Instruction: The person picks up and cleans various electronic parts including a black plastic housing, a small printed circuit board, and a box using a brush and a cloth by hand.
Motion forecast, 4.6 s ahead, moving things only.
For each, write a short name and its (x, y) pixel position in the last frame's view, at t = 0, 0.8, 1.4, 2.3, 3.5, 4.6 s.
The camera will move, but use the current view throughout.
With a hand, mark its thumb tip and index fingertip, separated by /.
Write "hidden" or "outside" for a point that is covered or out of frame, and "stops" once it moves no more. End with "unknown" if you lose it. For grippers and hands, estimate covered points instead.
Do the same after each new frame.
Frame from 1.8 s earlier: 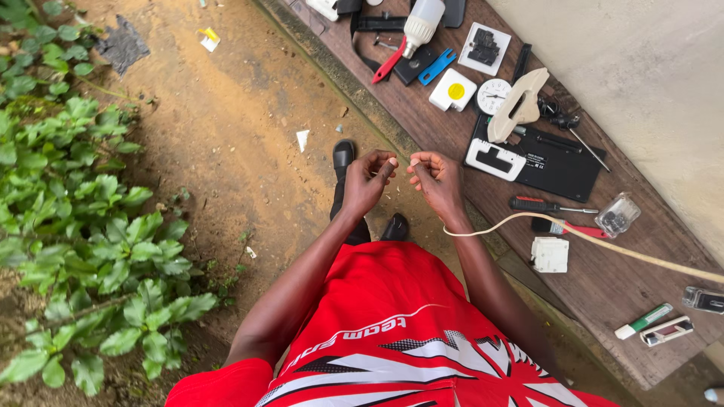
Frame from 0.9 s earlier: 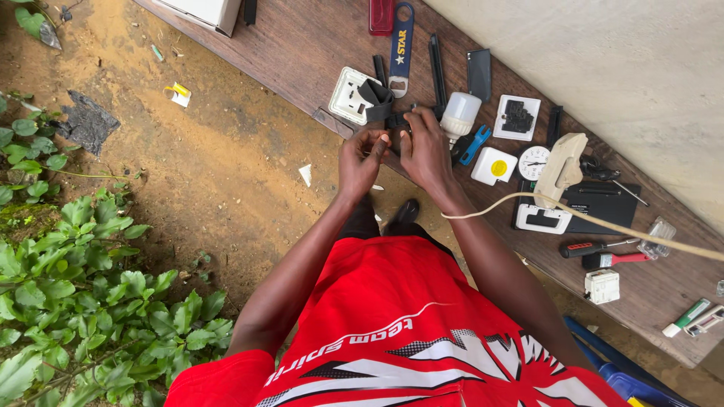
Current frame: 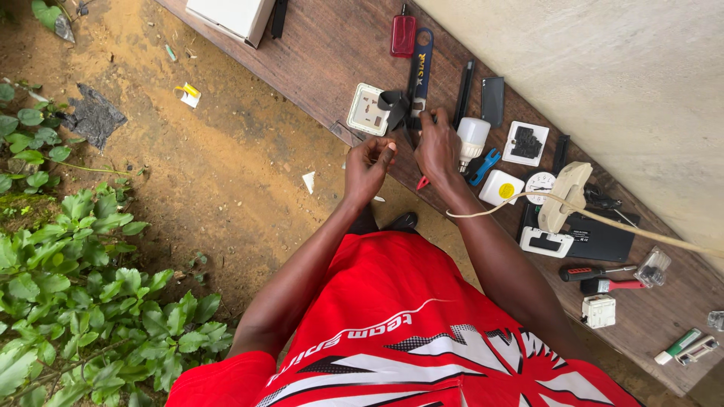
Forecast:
black U-shaped plastic frame: (443, 107) (443, 85) (435, 136) (441, 209) (462, 330) outside
left hand: (393, 146)/(394, 145) (385, 150)/(387, 150) (407, 151)/(407, 146) (419, 230)/(417, 213) (461, 330)/(472, 319) outside
right hand: (427, 134)/(424, 112) (427, 126)/(432, 113) (441, 171)/(444, 151) (459, 248)/(461, 239) (467, 372)/(466, 372) outside

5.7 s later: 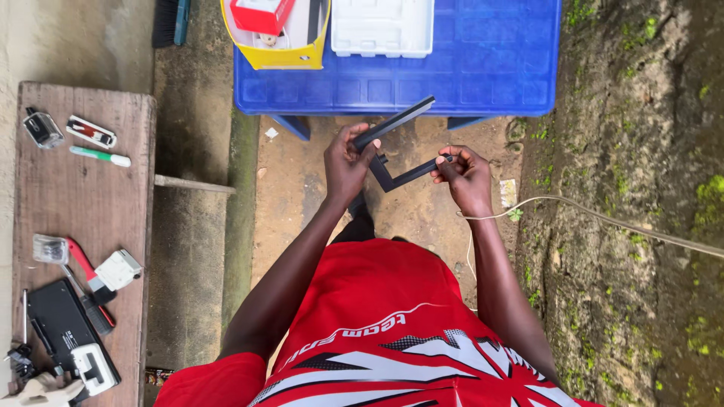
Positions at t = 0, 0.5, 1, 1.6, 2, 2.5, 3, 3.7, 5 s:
black U-shaped plastic frame: (396, 153) (364, 69) (370, 11) outside outside outside outside outside outside
left hand: (377, 144)/(367, 127) (363, 92)/(342, 67) (372, 22)/(351, 1) outside outside outside outside (292, 10)/(287, 11) (408, 109)/(352, 81)
right hand: (440, 159)/(440, 152) (416, 76)/(413, 74) (420, 12)/(411, 13) outside outside outside outside outside (334, 94)/(304, 99)

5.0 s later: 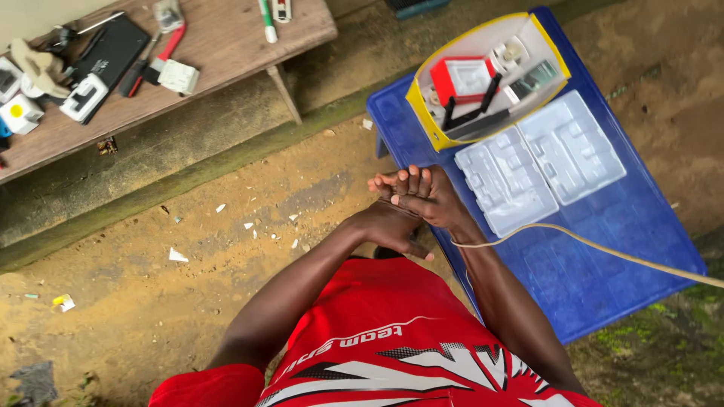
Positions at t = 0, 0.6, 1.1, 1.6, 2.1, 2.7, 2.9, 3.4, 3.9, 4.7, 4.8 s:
beige plastic housing: (40, 68) (40, 68) (40, 68) (40, 68) (40, 68) (40, 68) (40, 68) (40, 68) (40, 68) (32, 55) (29, 54)
left hand: (425, 259)/(425, 198) (223, 235)/(229, 211) (147, 261)/(144, 253) (64, 218)/(74, 224) (43, 192)/(61, 199) outside outside outside/(0, 120) (21, 107)/(29, 111) (3, 115)/(14, 116) (3, 114)/(14, 116)
right hand: (400, 198)/(382, 177) (217, 265)/(165, 223) (167, 326)/(195, 287) (111, 250)/(46, 224) (72, 171)/(59, 173) outside outside outside (23, 78)/(28, 49) (39, 85)/(27, 47) (39, 82)/(26, 48)

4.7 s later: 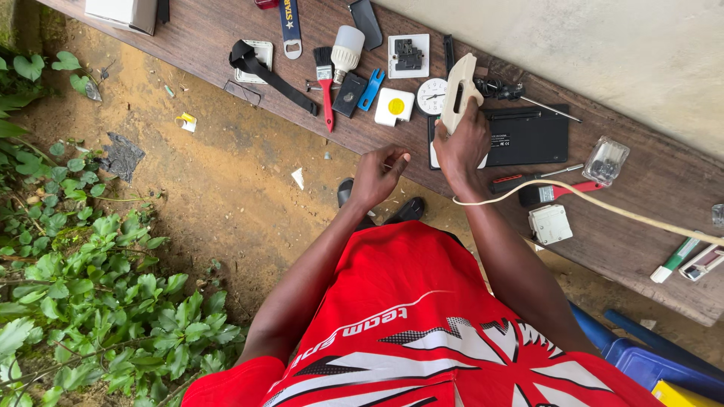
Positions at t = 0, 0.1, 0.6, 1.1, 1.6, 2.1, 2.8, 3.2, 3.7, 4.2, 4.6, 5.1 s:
beige plastic housing: (460, 92) (461, 90) (463, 92) (452, 108) (424, 141) (392, 158) (408, 253) (420, 359) outside outside outside outside
left hand: (407, 157)/(406, 153) (408, 156)/(406, 152) (404, 156)/(403, 152) (406, 160)/(407, 158) (425, 158)/(422, 147) (387, 175)/(389, 164) (393, 265)/(405, 257) (404, 371)/(425, 363) outside outside outside outside
right hand: (440, 126)/(475, 97) (443, 126)/(474, 99) (452, 127)/(465, 110) (449, 150)/(458, 128) (428, 186)/(435, 165) (382, 199)/(389, 181) (389, 295)/(416, 287) (393, 392)/(411, 384) outside outside outside outside

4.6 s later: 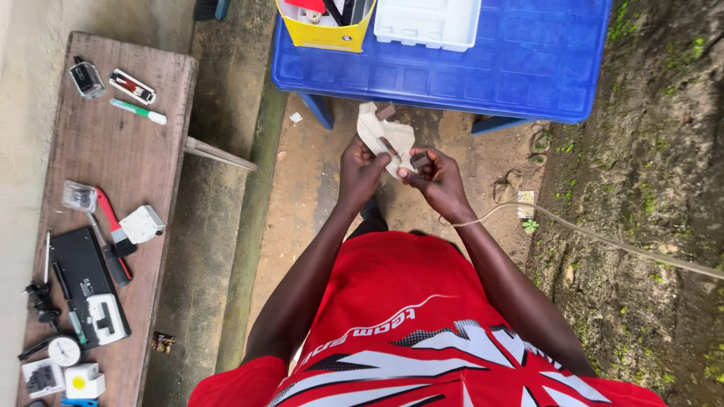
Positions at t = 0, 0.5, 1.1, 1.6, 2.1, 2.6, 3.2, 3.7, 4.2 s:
beige plastic housing: (386, 139) (370, 90) (366, 50) outside outside outside (353, 2) outside outside
left hand: (387, 156)/(385, 137) (377, 91)/(368, 80) (375, 34)/(363, 24) outside outside outside outside outside outside
right hand: (401, 173)/(407, 155) (389, 103)/(392, 90) (394, 46)/(391, 36) outside outside outside (333, 2)/(349, 2) outside outside

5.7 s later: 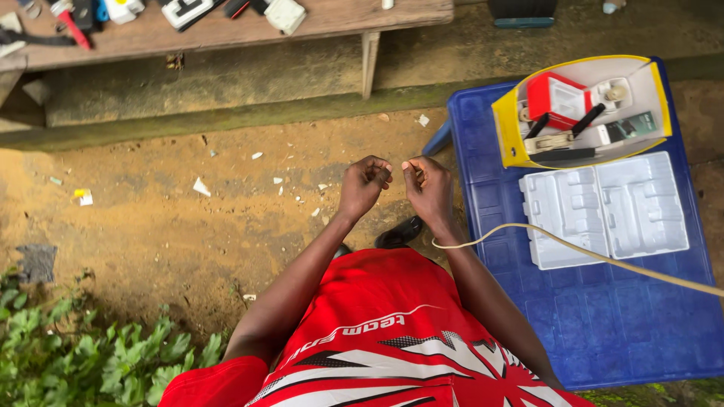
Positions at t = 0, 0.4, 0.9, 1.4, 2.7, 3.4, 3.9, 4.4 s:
left hand: (389, 168)/(389, 169) (296, 205)/(299, 204) (210, 237)/(216, 236) (145, 194)/(151, 194) (7, 107)/(18, 110) outside outside outside
right hand: (404, 165)/(408, 166) (308, 215)/(315, 215) (206, 234)/(212, 231) (125, 186)/(134, 182) outside outside outside outside

